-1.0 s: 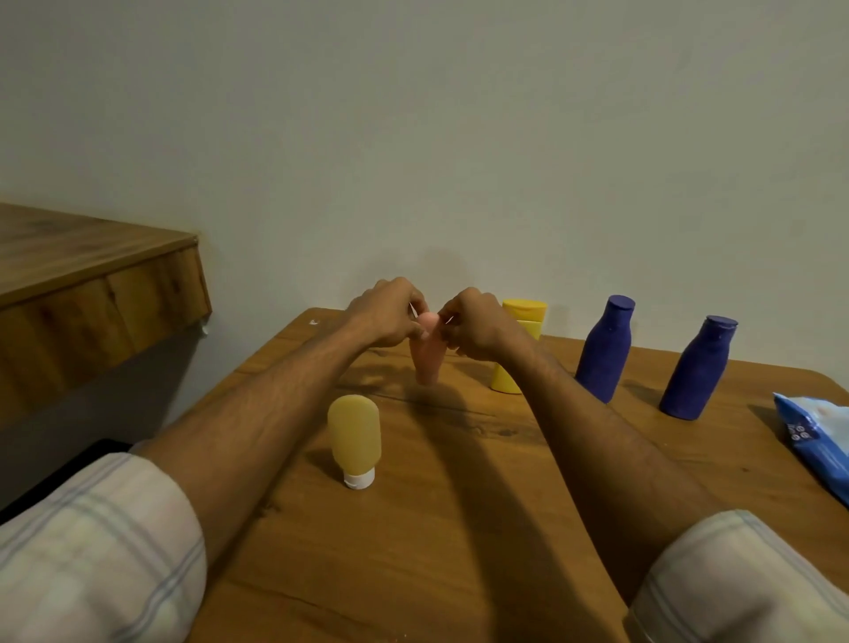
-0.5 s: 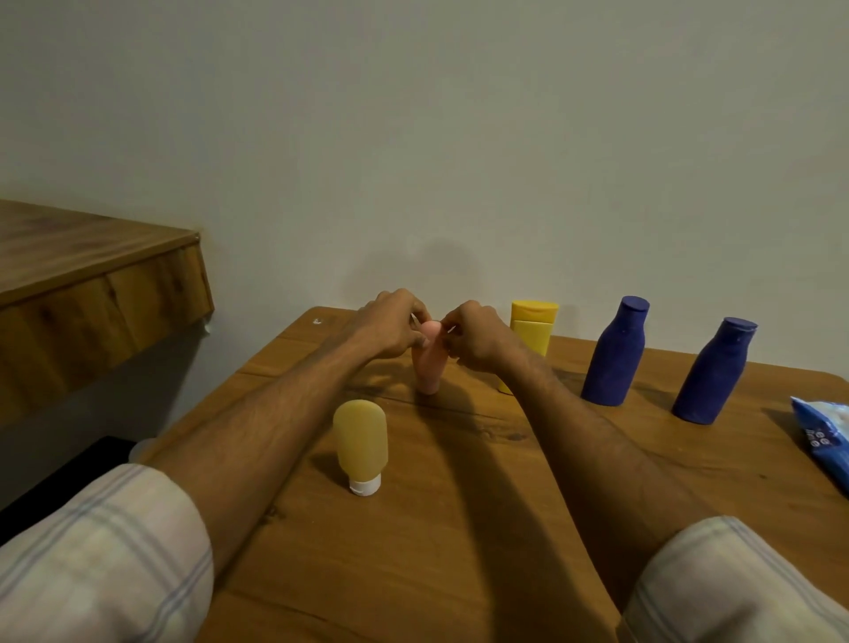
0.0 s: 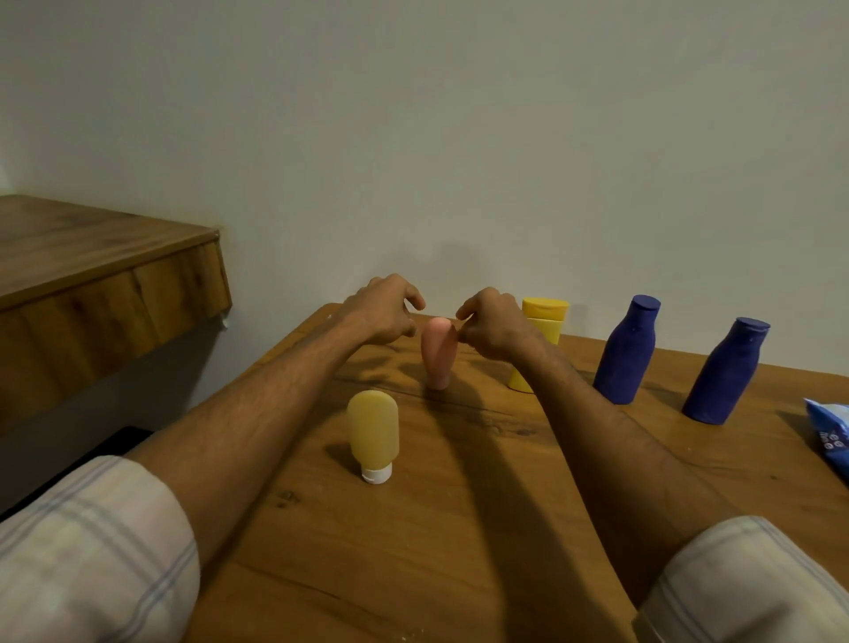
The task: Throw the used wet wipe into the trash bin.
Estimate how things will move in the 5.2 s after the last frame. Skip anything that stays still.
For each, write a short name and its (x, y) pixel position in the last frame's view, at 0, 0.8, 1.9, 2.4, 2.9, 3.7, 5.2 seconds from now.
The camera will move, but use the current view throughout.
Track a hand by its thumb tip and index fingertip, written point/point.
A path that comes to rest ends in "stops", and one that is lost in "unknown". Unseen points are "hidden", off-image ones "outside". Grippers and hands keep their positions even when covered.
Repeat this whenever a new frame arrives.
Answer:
pale yellow squeeze bottle with white cap: (374, 434) (375, 406) (363, 350) (364, 360) (364, 360) (364, 360) hidden
left hand: (415, 329)/(421, 305) (364, 404)/(372, 383) (364, 347)/(354, 331) (343, 324)/(339, 300) (395, 312)/(400, 297) (842, 540)/outside outside
right hand: (457, 330)/(459, 315) (382, 385)/(382, 378) (376, 337)/(378, 322) (379, 332)/(387, 308) (410, 305)/(411, 300) outside outside

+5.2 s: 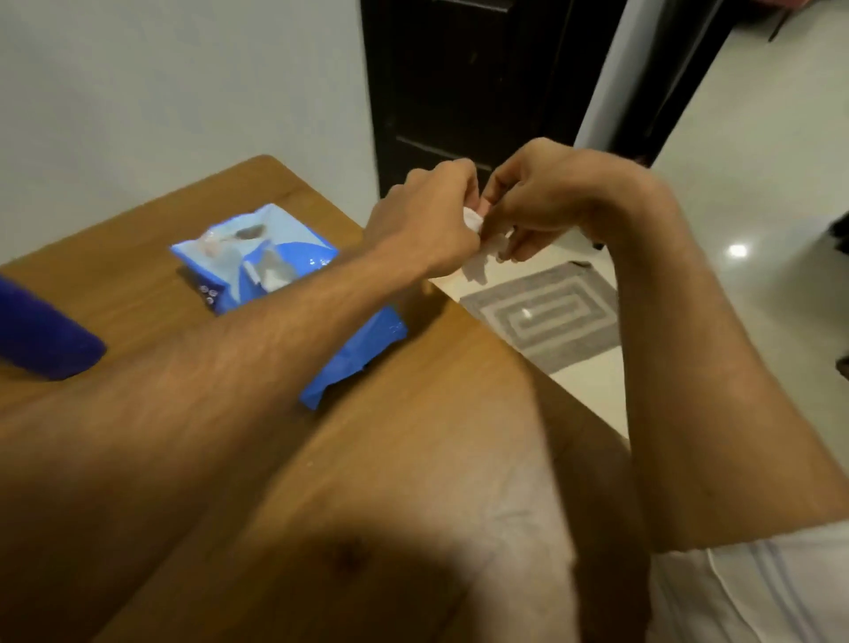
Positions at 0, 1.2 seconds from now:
crumpled white wet wipe: (482, 247) (542, 315)
left hand: (490, 217)/(478, 198) (531, 292)/(521, 287)
right hand: (481, 231)/(474, 219) (537, 322)/(533, 320)

